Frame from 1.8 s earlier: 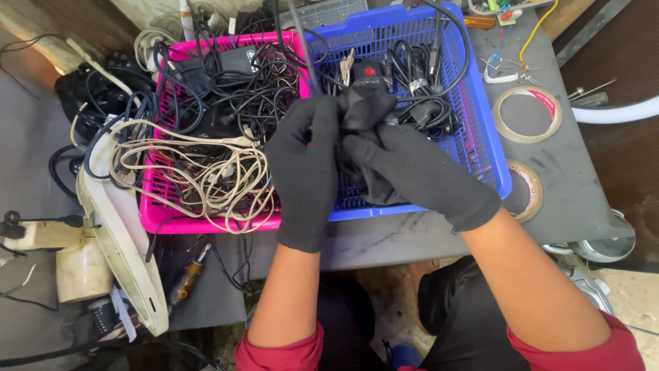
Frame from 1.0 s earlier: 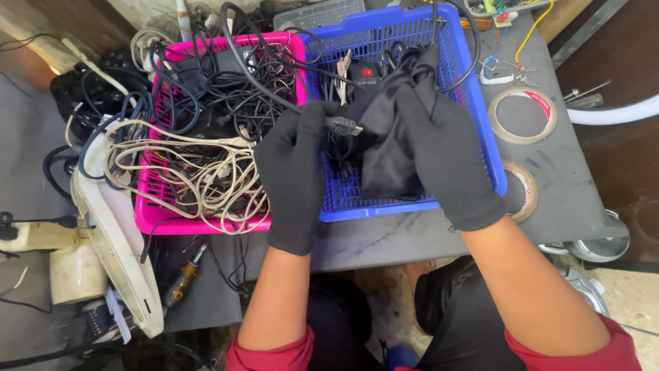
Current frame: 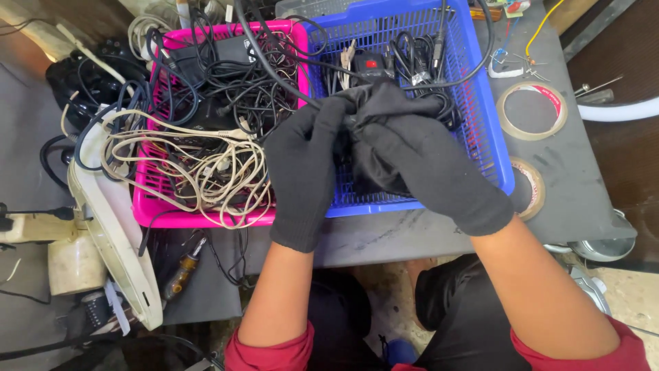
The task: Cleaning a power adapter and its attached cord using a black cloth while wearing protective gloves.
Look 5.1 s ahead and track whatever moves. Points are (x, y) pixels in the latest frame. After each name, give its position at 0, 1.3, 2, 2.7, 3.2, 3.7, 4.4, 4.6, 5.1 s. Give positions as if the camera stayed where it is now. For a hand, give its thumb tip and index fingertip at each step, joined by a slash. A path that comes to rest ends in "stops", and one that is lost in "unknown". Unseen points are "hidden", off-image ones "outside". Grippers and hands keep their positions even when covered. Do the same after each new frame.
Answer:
black HDMI cable: (264, 62) (297, 57) (273, 56) (301, 57) (304, 34) (323, 37) (385, 46) (351, 48) (317, 40)
black cloth: (381, 118) (383, 128) (389, 148) (388, 150) (388, 130) (405, 128) (425, 96) (403, 100) (375, 111)
left hand: (335, 104)/(351, 102) (356, 112)/(377, 111) (340, 110)/(361, 119) (351, 110)/(365, 117) (362, 114)/(370, 110) (353, 108)/(357, 113) (408, 159)/(365, 151) (368, 138)/(342, 147) (348, 116)/(342, 117)
right hand: (369, 129)/(378, 164) (356, 143)/(391, 160) (399, 103)/(391, 126) (389, 105)/(389, 140) (395, 95)/(416, 134) (455, 99)/(452, 73) (474, 72)/(434, 40) (452, 75)/(414, 48) (397, 128)/(394, 108)

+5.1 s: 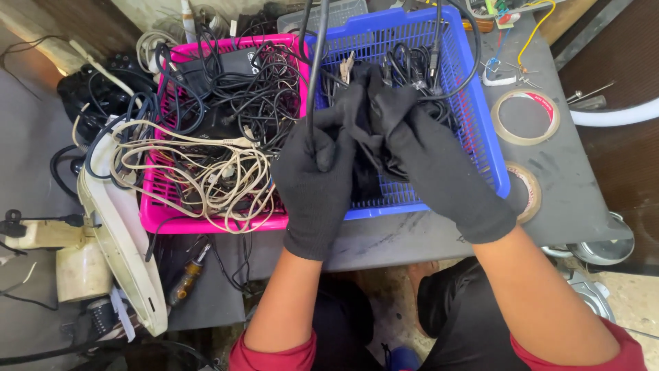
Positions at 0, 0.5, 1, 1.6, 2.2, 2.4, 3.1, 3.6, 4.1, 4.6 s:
black HDMI cable: (317, 57) (307, 57) (422, 45) (438, 46) (399, 28) (403, 26) (347, 131) (356, 151) (351, 160) (371, 44)
black cloth: (373, 122) (399, 119) (401, 114) (398, 114) (390, 130) (390, 128) (391, 127) (387, 129) (385, 131) (371, 142)
left hand: (347, 126)/(341, 127) (339, 126)/(349, 130) (380, 146)/(385, 145) (384, 146)/(377, 134) (322, 116)/(326, 137) (326, 124)/(333, 118) (241, 115)/(272, 118) (254, 127)/(283, 162) (223, 122)/(254, 166) (311, 116)/(327, 145)
right hand: (395, 137)/(391, 119) (373, 130)/(374, 150) (373, 120)/(382, 96) (389, 98)/(387, 105) (400, 107)/(397, 105) (402, 105)/(398, 107) (390, 119)/(380, 122) (383, 133)/(372, 129) (362, 146)/(368, 150) (361, 154)/(360, 148)

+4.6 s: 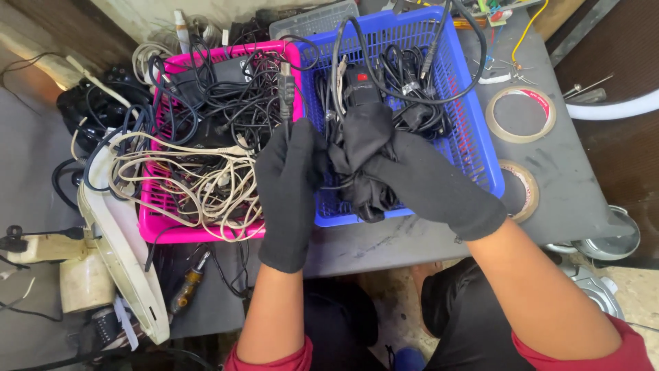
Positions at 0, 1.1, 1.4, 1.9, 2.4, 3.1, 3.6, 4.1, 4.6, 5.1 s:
black HDMI cable: (360, 46) (389, 145) (387, 113) (364, 137) (359, 113) (343, 122) (381, 171) (389, 180) (385, 119) (425, 106)
black cloth: (366, 144) (416, 119) (417, 121) (382, 131) (399, 128) (398, 110) (395, 111) (414, 104) (421, 111) (479, 96)
left hand: (302, 121)/(320, 149) (380, 193)/(376, 164) (312, 168)/(317, 133) (319, 156)/(314, 131) (263, 141)/(271, 110) (263, 151)/(238, 92) (250, 169)/(226, 118) (380, 160)/(368, 88) (365, 157)/(358, 140) (398, 170)/(385, 113)
right hand: (355, 157)/(354, 150) (432, 97)/(411, 81) (456, 79)/(439, 60) (385, 146)/(373, 100) (443, 84)/(419, 60) (403, 84)/(386, 79) (397, 91)/(384, 94) (412, 88)/(386, 86) (439, 83)/(417, 77) (497, 90)/(468, 120)

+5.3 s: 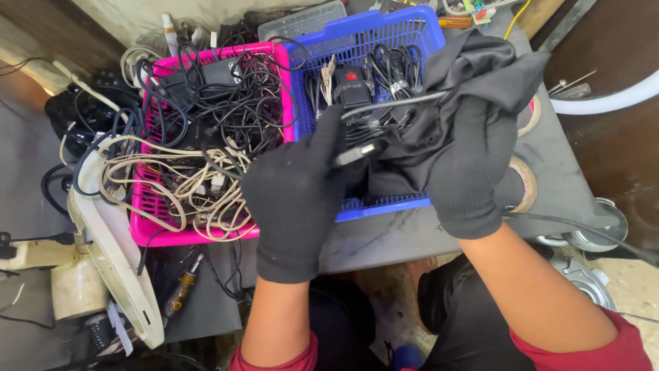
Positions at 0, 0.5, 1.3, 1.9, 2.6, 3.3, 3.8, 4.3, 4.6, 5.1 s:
black HDMI cable: (391, 103) (371, 94) (298, 129) (308, 156) (299, 168) (323, 170) (343, 106) (292, 165) (291, 187) (281, 186)
black cloth: (453, 98) (438, 98) (369, 114) (384, 117) (405, 110) (390, 131) (417, 114) (355, 137) (379, 123) (358, 141)
left hand: (366, 150)/(336, 107) (300, 132)/(298, 112) (238, 118)/(256, 113) (268, 70)/(301, 66) (234, 109)/(267, 113) (357, 138)/(368, 120) (321, 117)/(322, 126) (265, 119)/(279, 108) (258, 114)/(285, 126) (258, 114)/(278, 121)
right hand: (477, 92)/(464, 80) (513, 42)/(458, 42) (365, 131)/(368, 177) (367, 136)/(367, 130) (440, 87)/(423, 66) (391, 114)/(378, 119) (387, 112)/(381, 115) (363, 133)/(365, 148) (357, 147)/(351, 155) (349, 133)/(348, 157)

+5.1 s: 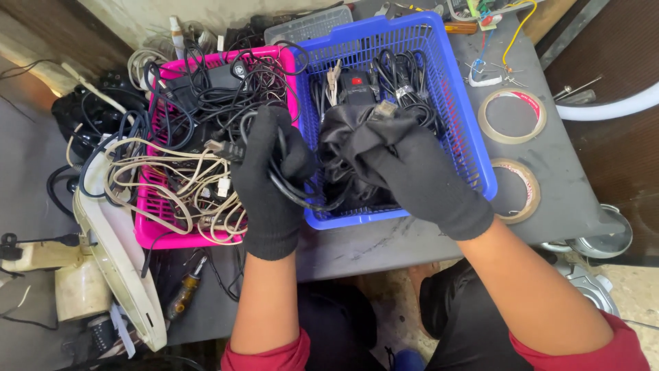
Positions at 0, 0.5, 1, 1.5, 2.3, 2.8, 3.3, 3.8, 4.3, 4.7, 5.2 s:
black HDMI cable: (288, 185) (313, 196) (287, 191) (295, 193) (299, 192) (297, 192) (299, 194) (292, 192) (288, 193) (300, 199) (324, 157)
black cloth: (366, 142) (377, 134) (358, 147) (376, 134) (380, 134) (394, 133) (385, 136) (371, 129) (378, 118) (384, 119) (424, 104)
left hand: (267, 114)/(287, 121) (317, 137)/(321, 142) (235, 129)/(255, 158) (264, 126)/(278, 153) (275, 123)/(277, 146) (270, 128)/(277, 152) (266, 126)/(282, 155) (240, 130)/(265, 159) (218, 146)/(253, 162) (240, 145)/(275, 164) (289, 110)/(307, 107)
right hand: (357, 135)/(355, 158) (375, 123)/(375, 101) (358, 123)/(359, 118) (372, 109)/(380, 103) (367, 122)/(383, 90) (369, 117)/(377, 123) (385, 116)/(385, 127) (353, 129)/(365, 118) (370, 135)/(374, 124) (372, 115)/(378, 111) (407, 100)/(413, 86)

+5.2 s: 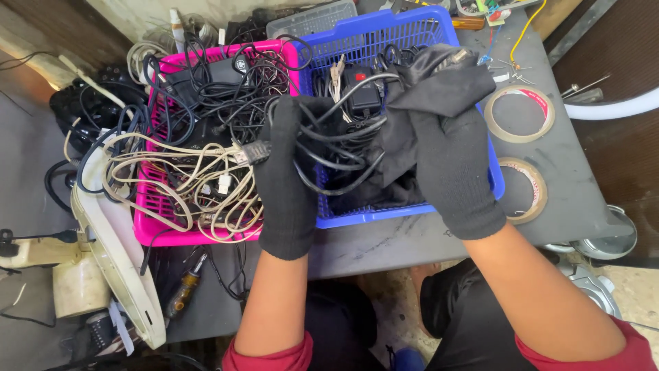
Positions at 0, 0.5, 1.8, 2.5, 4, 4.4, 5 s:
black HDMI cable: (324, 157) (315, 146) (307, 114) (309, 107) (301, 121) (299, 164) (297, 166)
black cloth: (427, 103) (402, 114) (413, 97) (396, 121) (369, 131) (375, 132) (366, 133)
left hand: (289, 108)/(307, 106) (272, 109)/(306, 110) (336, 120)/(321, 98) (333, 111)/(322, 93) (334, 112)/(337, 133) (235, 107)/(258, 141) (235, 109)/(258, 110)
right hand: (410, 100)/(416, 85) (388, 111)/(389, 126) (404, 142)/(419, 158) (379, 121)/(372, 139) (366, 135)/(365, 117) (362, 141)/(352, 141) (377, 152)/(368, 123)

